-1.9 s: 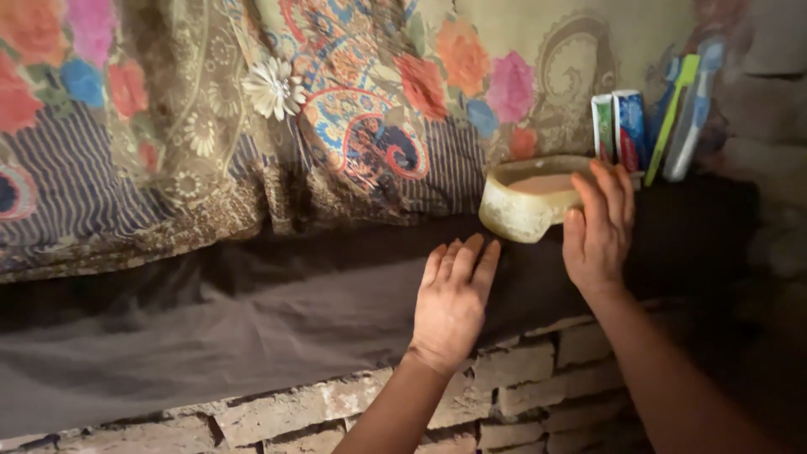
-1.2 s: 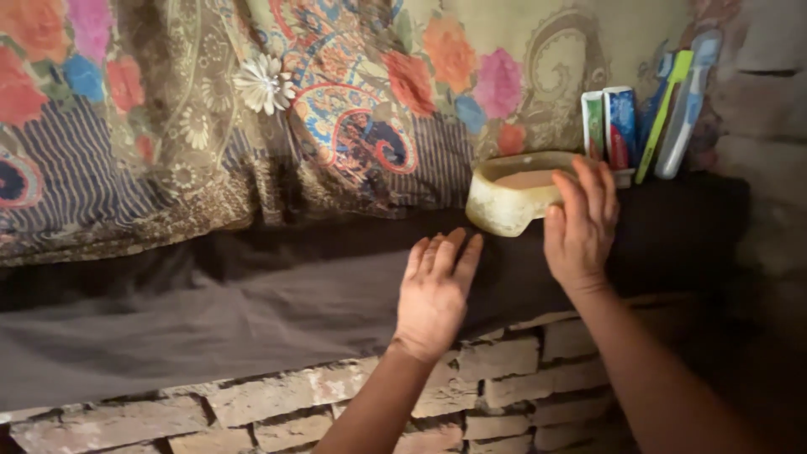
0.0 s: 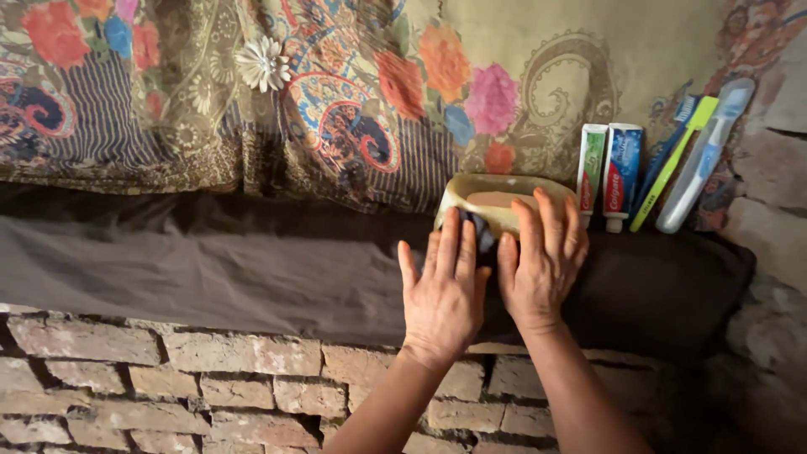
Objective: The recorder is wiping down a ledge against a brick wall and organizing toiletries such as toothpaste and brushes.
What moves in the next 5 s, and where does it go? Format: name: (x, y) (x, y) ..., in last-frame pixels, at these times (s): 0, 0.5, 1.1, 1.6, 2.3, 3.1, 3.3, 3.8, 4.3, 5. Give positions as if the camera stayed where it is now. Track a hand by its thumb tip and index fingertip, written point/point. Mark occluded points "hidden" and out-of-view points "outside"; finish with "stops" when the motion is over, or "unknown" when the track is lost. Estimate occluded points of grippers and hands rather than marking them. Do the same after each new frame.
dark blue wiping cloth: (477, 235) (474, 240) (448, 212) (450, 206) (452, 208) (455, 208) (452, 204) (465, 219) (452, 213) (451, 213)
left hand: (486, 271)/(464, 221) (494, 285)/(472, 233) (496, 247)/(433, 203) (493, 242)/(434, 189) (505, 262)/(433, 189) (506, 276)/(438, 191) (504, 273)/(432, 188) (497, 303)/(447, 201) (495, 294)/(433, 196) (488, 282)/(429, 188)

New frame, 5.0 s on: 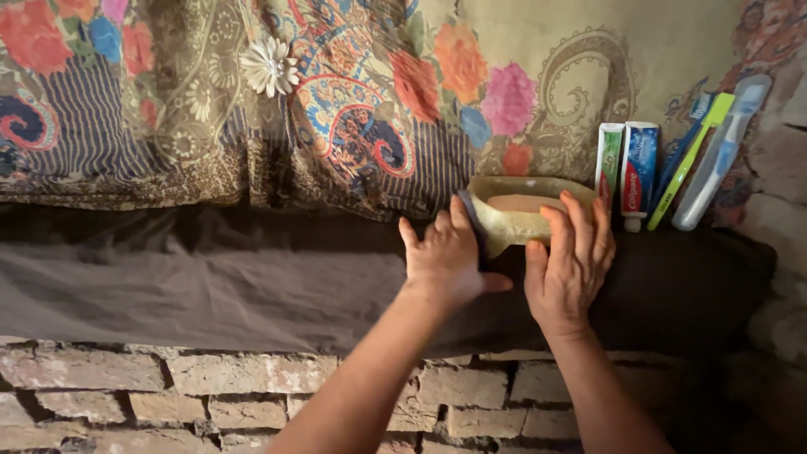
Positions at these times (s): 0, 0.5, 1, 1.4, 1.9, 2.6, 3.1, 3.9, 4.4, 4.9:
dark blue wiping cloth: (469, 217) (477, 224) (482, 224) (474, 216) (470, 216) (476, 219) (486, 224) (503, 233) (488, 231) (470, 236)
left hand: (511, 288)/(445, 192) (521, 307)/(466, 214) (521, 308)/(471, 209) (514, 298)/(454, 194) (513, 299)/(451, 197) (531, 310)/(482, 220) (541, 320)/(506, 228) (548, 321)/(539, 240) (532, 324)/(516, 232) (503, 329)/(495, 240)
right hand: (532, 240)/(547, 208) (532, 239)/(549, 208) (530, 239)/(549, 208) (531, 238)/(549, 208) (534, 240)/(552, 208) (545, 257)/(580, 198) (546, 258)/(579, 198) (553, 257)/(573, 200) (558, 254)/(574, 199) (565, 250)/(574, 200)

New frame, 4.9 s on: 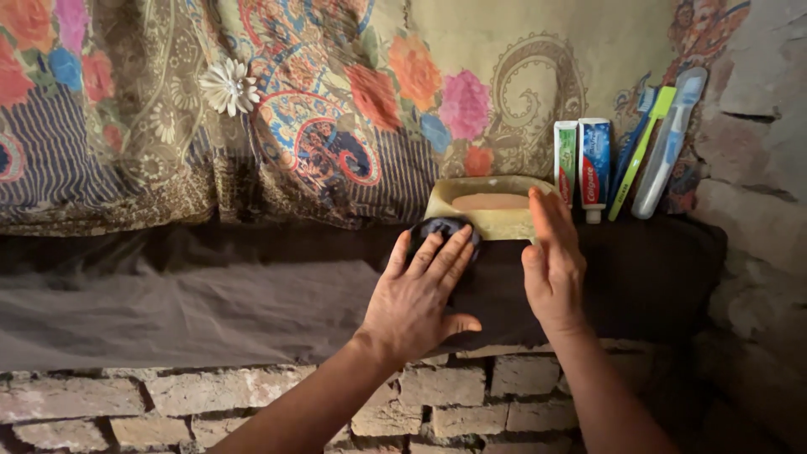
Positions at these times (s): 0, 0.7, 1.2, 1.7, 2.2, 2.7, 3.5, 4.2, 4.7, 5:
dark blue wiping cloth: (443, 237) (483, 231) (501, 232) (485, 234) (450, 240) (432, 217) (423, 215) (433, 219) (417, 221) (408, 223)
left hand: (480, 325)/(466, 240) (509, 328)/(508, 236) (533, 322)/(529, 244) (514, 319)/(512, 240) (485, 320)/(474, 240) (500, 290)/(440, 212) (498, 294)/(426, 202) (507, 301)/(450, 208) (488, 279)/(415, 187) (493, 285)/(420, 201)
right hand: (529, 243)/(536, 195) (528, 246)/(536, 193) (530, 247)/(537, 194) (532, 246)/(539, 195) (530, 245)/(536, 197) (528, 240)/(523, 205) stops

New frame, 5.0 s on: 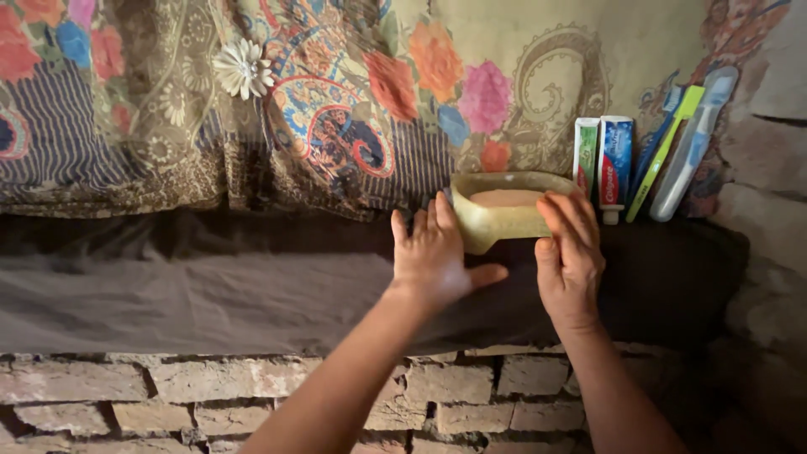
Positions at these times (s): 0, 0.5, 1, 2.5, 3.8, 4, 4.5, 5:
dark blue wiping cloth: (421, 214) (433, 221) (418, 208) (549, 335) (591, 247) (585, 253) (560, 248) (575, 262)
left hand: (506, 280)/(433, 193) (527, 310)/(458, 218) (505, 268)/(430, 190) (540, 313)/(542, 289) (508, 271)/(467, 185) (509, 271)/(465, 186) stops
right hand: (542, 233)/(542, 203) (542, 233)/(544, 200) (543, 233)/(544, 201) (551, 249)/(560, 196) (594, 235)/(596, 209) (590, 242)/(591, 218) (559, 252)/(563, 232) (572, 235)/(576, 225)

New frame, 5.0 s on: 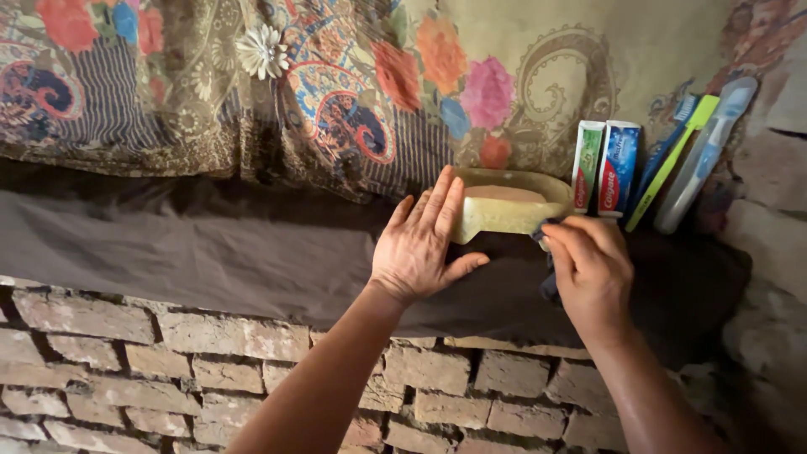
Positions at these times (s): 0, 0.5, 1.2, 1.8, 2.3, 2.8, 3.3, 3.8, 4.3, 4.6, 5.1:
dark blue wiping cloth: (547, 262) (550, 276) (553, 267) (550, 274) (572, 255) (567, 256) (565, 254) (537, 259) (498, 216) (477, 218) (529, 253)
right hand: (548, 236)/(550, 226) (548, 258)/(550, 246) (555, 235)/(562, 225) (549, 241)/(559, 233) (578, 211)/(589, 205) (575, 210)/(587, 206) (575, 210)/(588, 206) (547, 230)/(552, 208) (500, 229)/(503, 209) (481, 232)/(479, 214) (534, 230)/(541, 212)

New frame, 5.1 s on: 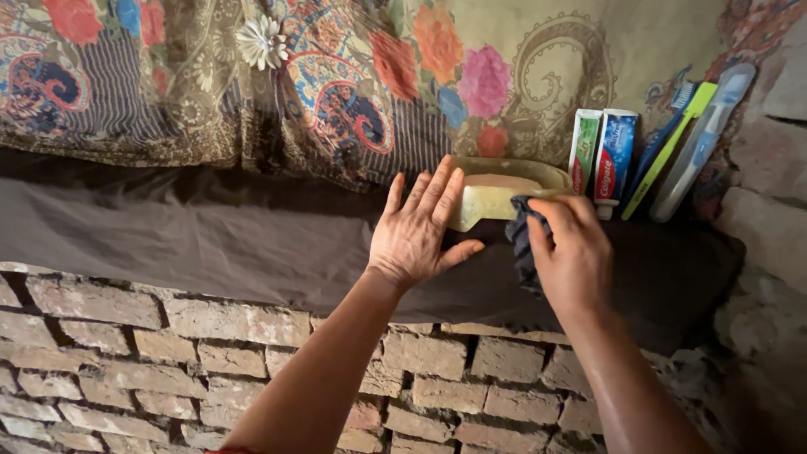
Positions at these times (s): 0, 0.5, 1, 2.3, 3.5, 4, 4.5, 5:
dark blue wiping cloth: (523, 240) (482, 234) (477, 238) (494, 240) (488, 237) (488, 248) (531, 254) (551, 241)
right hand: (529, 217)/(535, 199) (481, 216)/(484, 200) (483, 230)/(476, 220) (498, 215)/(501, 205) (490, 220)/(494, 208) (491, 222)/(490, 213) (542, 223)/(545, 213) (560, 219)/(565, 209)

